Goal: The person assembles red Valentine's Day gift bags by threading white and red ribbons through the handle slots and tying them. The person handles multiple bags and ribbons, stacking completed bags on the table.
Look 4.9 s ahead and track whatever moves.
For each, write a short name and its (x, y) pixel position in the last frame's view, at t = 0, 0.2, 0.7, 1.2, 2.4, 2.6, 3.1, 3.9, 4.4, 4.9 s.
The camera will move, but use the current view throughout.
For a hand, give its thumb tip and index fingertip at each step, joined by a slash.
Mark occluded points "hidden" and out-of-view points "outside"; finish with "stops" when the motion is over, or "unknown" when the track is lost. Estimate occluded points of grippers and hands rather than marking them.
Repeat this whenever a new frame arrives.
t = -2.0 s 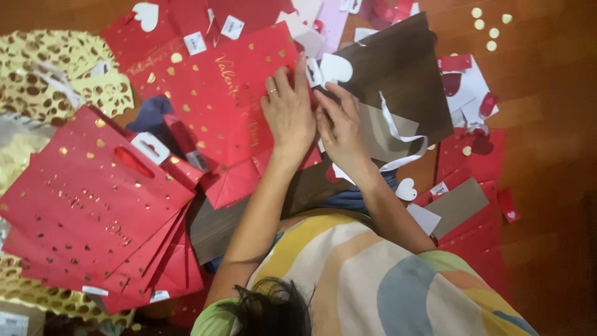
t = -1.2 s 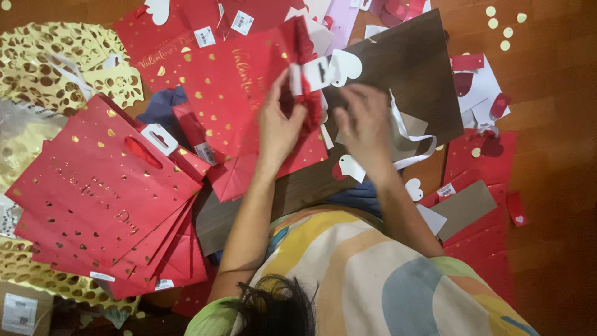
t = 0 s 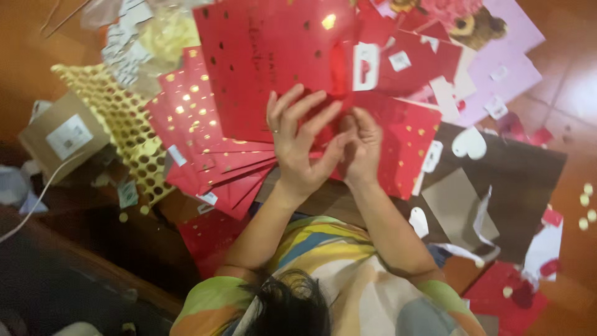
red Valentine's gift bag: (278, 67) (255, 82) (242, 89) (234, 85) stops
red Valentine's gift bag: (392, 145) (392, 145) (392, 145) (392, 145) (374, 140) (387, 129) (390, 119) (389, 124) (389, 123) (395, 121)
white ribbon: (483, 233) (483, 233) (483, 233) (483, 233) (483, 233) (476, 250) (467, 238) (462, 220) (456, 213) (398, 160)
left hand: (343, 136)/(335, 107) (306, 126)/(291, 101) (325, 125)/(319, 103) (385, 151)/(389, 136) (437, 181)/(442, 135) (443, 179)/(455, 131) (422, 171)/(432, 135) (409, 156)/(414, 153) (411, 158)/(411, 155) (407, 140)/(407, 139)
right hand: (344, 131)/(351, 111) (326, 121)/(319, 107) (313, 129)/(319, 107) (367, 153)/(373, 138) (462, 179)/(487, 169) (479, 186)/(497, 188) (467, 175)/(471, 172) (425, 162)/(431, 160) (421, 161)/(426, 164) (427, 161)/(428, 163)

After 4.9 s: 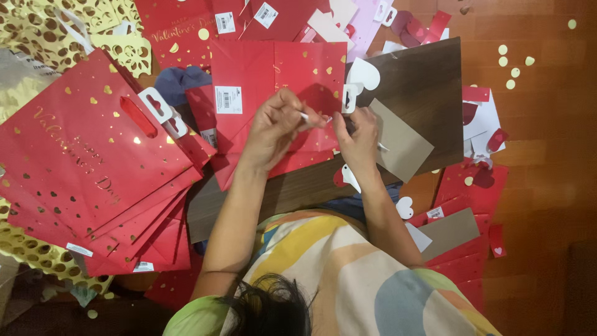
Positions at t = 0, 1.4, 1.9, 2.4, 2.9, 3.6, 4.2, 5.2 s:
red Valentine's gift bag: (278, 98) (276, 101) (280, 103) (280, 103) (283, 103) (279, 103) (279, 103) (335, 66)
white ribbon: (322, 119) (321, 128) (315, 104) (325, 95) (327, 102) (373, 76) (350, 98) hidden
left hand: (295, 113)/(296, 112) (328, 84)/(325, 83) (305, 69)/(322, 71) (315, 95)/(322, 60) (319, 77)/(327, 59) (344, 119)/(335, 71) (327, 128)/(327, 85) (279, 144)/(282, 133)
right hand: (335, 115)/(338, 116) (353, 84)/(338, 75) (340, 92)/(341, 79) (342, 88)/(341, 77) (363, 83)/(363, 79) (401, 76)/(397, 70) (334, 131)/(327, 125) (413, 106)/(435, 91)

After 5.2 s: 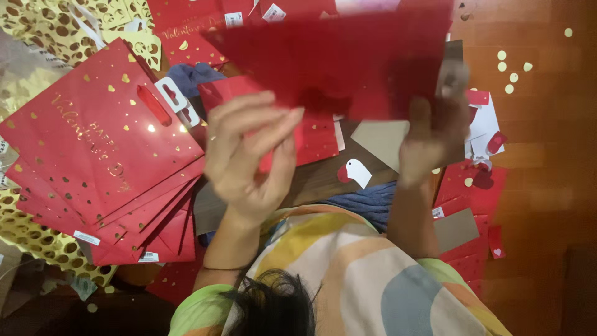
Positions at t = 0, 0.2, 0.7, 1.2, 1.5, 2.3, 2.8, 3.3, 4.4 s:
red Valentine's gift bag: (340, 63) (295, 81) (280, 92) (282, 112) (279, 123) (319, 101) (287, 83) stops
left hand: (291, 129)/(297, 115) (310, 107)/(321, 89) (322, 102)/(335, 70) (331, 106)/(338, 78) (331, 104)/(332, 70) (294, 119)/(280, 84) (214, 171)/(196, 146) (31, 96)/outside (73, 52)/(72, 45)
right hand: (418, 101)/(439, 86) (368, 97)/(373, 94) (356, 106)/(365, 79) (348, 95)/(347, 74) (342, 86)/(342, 68) (280, 91)/(275, 72) (195, 136)/(176, 113) (65, 83)/(14, 52) (6, 52)/outside

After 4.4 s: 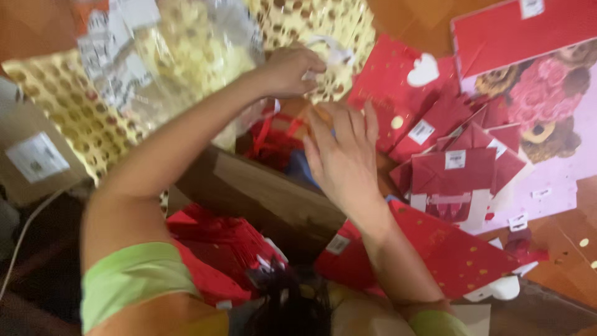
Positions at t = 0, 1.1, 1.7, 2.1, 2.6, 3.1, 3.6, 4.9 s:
red Valentine's gift bag: (424, 257) (424, 257) (424, 257) (424, 257) (424, 257) (424, 257) (408, 227) (412, 231)
bunch of red ribbons: (275, 135) (286, 164) outside outside outside outside outside outside
single red ribbon: hidden hidden hidden hidden outside outside outside (468, 335)
white ribbon: (331, 51) (312, 123) outside outside outside outside stops
left hand: (311, 90)/(313, 78) (307, 136)/(320, 134) (417, 325)/outside (419, 334)/outside (405, 326)/(417, 325) outside outside/(484, 331) outside/(469, 324)
right hand: (309, 142)/(311, 111) (303, 173)/(312, 138) outside/(477, 297) outside/(454, 328) outside outside outside (469, 335)/(475, 334)

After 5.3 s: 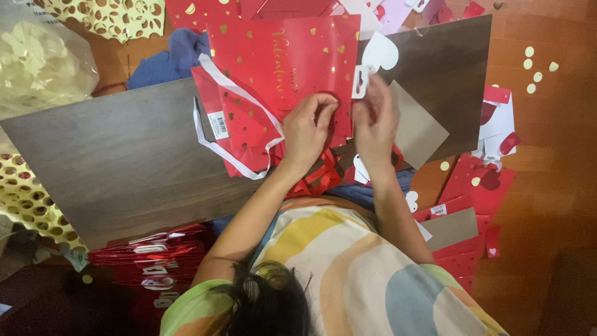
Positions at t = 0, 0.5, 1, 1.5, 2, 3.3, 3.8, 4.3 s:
red Valentine's gift bag: (282, 79) (289, 82) (287, 86) (284, 92) (285, 92) (284, 92) (282, 92) (282, 84)
single red ribbon: (338, 105) (323, 87) (322, 79) (338, 110) (341, 106) (391, 64) (352, 129) hidden
left hand: (334, 104)/(330, 101) (278, 74)/(277, 71) (289, 55)/(289, 58) (335, 75)/(339, 65) (341, 76)/(338, 73) (360, 112)/(355, 64) (342, 100)/(347, 63) (344, 112)/(353, 67)
right hand: (356, 105)/(367, 86) (346, 107)/(348, 94) (347, 124)/(336, 99) (366, 88)/(371, 68) (366, 79)/(359, 70) (434, 64)/(432, 60) (355, 128)/(349, 126) (378, 112)/(363, 108)

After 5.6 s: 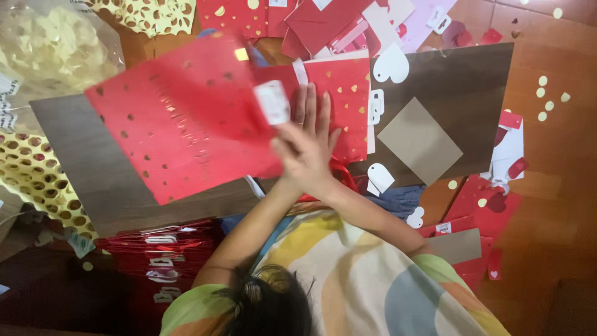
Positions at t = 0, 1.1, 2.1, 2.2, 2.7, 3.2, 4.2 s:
red Valentine's gift bag: (331, 107) (298, 110) (298, 110) (298, 110) (296, 110) (300, 108) (302, 103)
bunch of red ribbons: (340, 175) (340, 175) (334, 145) (336, 146) (342, 178) stops
white ribbon: (300, 73) (349, 97) (429, 157) (435, 164) (408, 161) (384, 127) (372, 139)
left hand: (341, 133)/(322, 94) (322, 98)/(318, 56) (380, 171)/(382, 166) (378, 174)/(377, 170) (364, 137)/(360, 109) (356, 135)/(347, 107) (351, 128)/(348, 123)
right hand: (281, 139)/(286, 115) (370, 137)/(367, 121) (541, 130)/(536, 106) (525, 126)/(517, 103) (456, 102)/(461, 86) (372, 120)/(373, 114) (365, 125)/(360, 117)

